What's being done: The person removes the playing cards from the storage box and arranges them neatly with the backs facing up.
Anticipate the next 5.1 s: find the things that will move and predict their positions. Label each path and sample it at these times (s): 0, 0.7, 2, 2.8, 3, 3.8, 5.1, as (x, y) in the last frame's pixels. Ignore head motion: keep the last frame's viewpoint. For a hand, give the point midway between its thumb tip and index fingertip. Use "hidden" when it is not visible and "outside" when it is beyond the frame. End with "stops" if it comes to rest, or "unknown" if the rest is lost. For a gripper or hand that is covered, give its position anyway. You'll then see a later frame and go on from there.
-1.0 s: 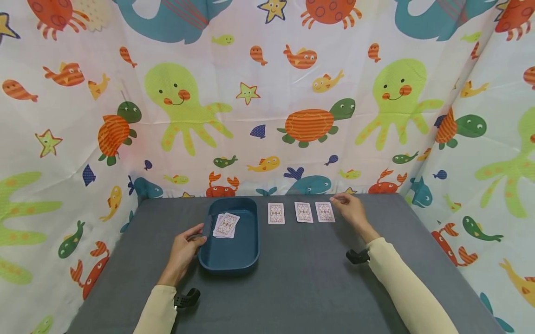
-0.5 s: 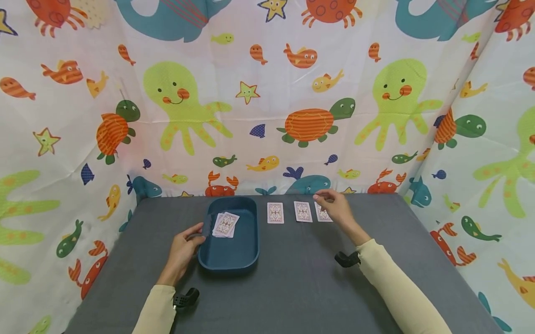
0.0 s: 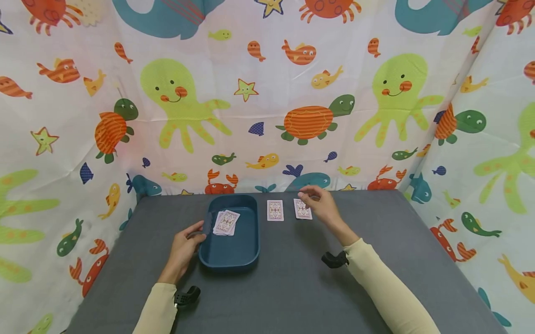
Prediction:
right hand: (301, 192) (276, 197) (229, 192) (229, 203) (231, 208) (233, 216) (230, 207)

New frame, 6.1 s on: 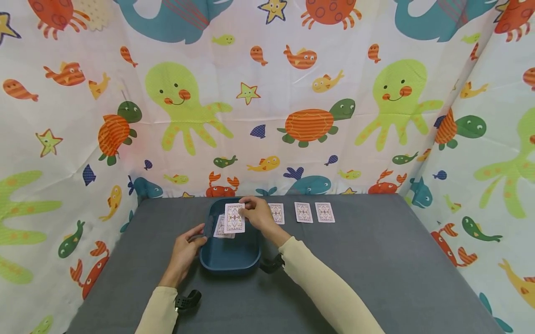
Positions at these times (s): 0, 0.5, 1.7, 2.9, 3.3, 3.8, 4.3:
red-patterned playing card: (235, 218) (258, 222) (315, 226) (347, 212) stops
right hand: (243, 206) (265, 209) (320, 212) (352, 201) stops

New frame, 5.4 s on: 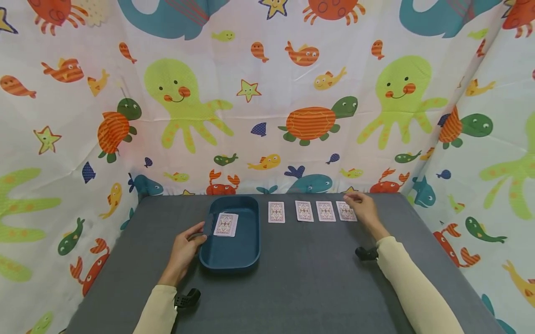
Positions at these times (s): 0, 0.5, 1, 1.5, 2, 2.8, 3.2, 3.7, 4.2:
right hand: (346, 196) (333, 197) (312, 199) (292, 204) (270, 207) (239, 205) (229, 198) (225, 201) (227, 207)

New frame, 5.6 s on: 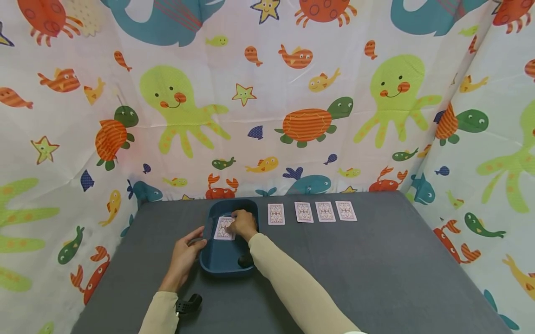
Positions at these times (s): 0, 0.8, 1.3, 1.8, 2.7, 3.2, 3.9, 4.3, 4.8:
red-patterned playing card: (225, 228) (222, 227) (219, 220) (225, 218) (256, 226) (271, 233) (279, 243) stops
right hand: (232, 220) (229, 214) (227, 207) (233, 204) (264, 211) (279, 219) (286, 227) stops

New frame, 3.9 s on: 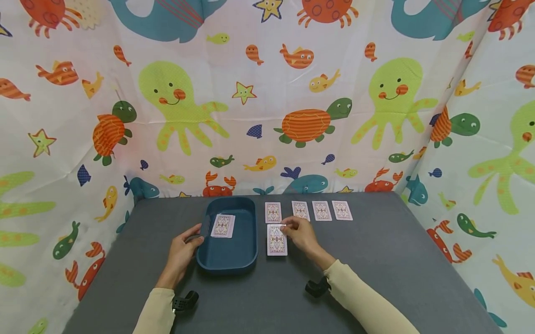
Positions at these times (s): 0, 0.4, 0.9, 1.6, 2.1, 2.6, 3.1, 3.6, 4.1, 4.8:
right hand: (283, 226) (284, 227) (283, 227) (283, 226) (282, 225) (279, 220) (270, 212) (255, 207) (239, 206) (225, 201)

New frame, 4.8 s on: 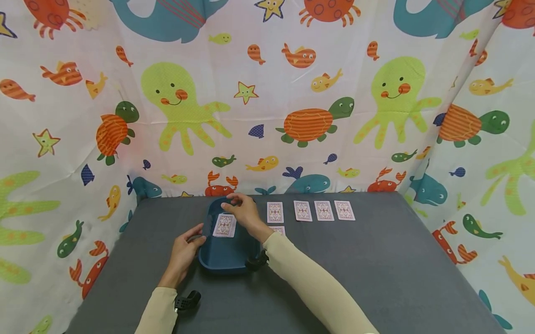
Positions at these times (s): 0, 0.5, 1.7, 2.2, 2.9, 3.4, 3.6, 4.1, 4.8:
red-patterned playing card: (225, 225) (225, 225) (224, 225) (224, 225) (222, 224) (220, 219) (220, 218) (221, 218) (244, 226)
right hand: (227, 201) (227, 204) (231, 216) (231, 218) (229, 214) (229, 208) (229, 207) (230, 206) (253, 214)

